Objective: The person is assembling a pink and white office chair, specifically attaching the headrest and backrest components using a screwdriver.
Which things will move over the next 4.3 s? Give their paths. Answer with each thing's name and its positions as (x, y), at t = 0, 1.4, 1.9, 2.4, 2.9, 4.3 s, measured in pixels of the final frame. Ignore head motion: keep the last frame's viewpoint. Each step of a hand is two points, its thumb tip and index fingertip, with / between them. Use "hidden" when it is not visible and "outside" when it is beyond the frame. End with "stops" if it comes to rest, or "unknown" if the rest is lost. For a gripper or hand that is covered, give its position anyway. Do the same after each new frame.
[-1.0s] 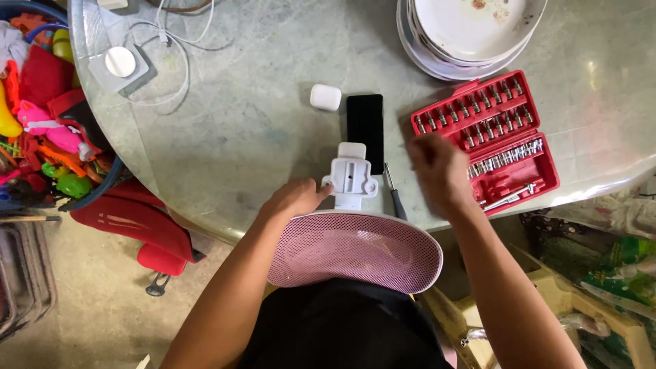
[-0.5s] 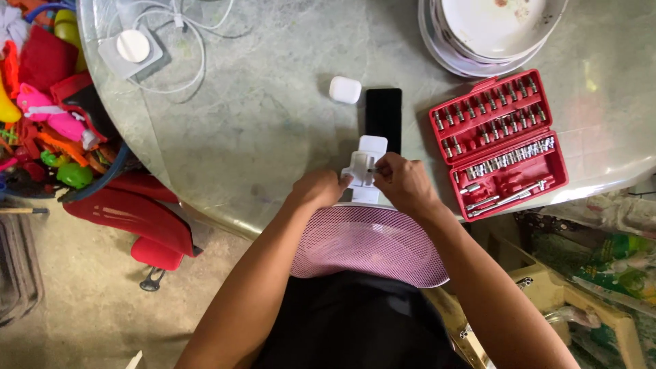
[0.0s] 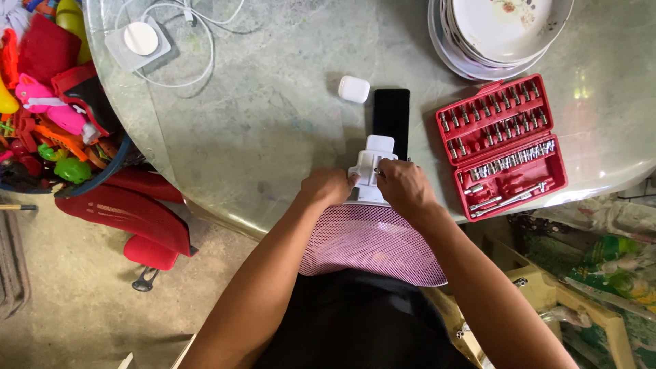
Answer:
pink mesh headrest with white bracket: (371, 240) (379, 248) (402, 290) (429, 332) (375, 306) outside
small metal screw: (377, 171) (382, 177) (410, 195) hidden hidden (435, 338)
left hand: (358, 176)/(342, 187) (371, 184)/(357, 172) (406, 205)/(401, 181) (447, 242)/(441, 220) (427, 228)/(428, 219) (453, 336)/(428, 326)
right hand: (379, 173)/(385, 175) (457, 249)/(439, 242) (509, 290)/(484, 276) (553, 352)/(525, 329) outside/(474, 333) outside

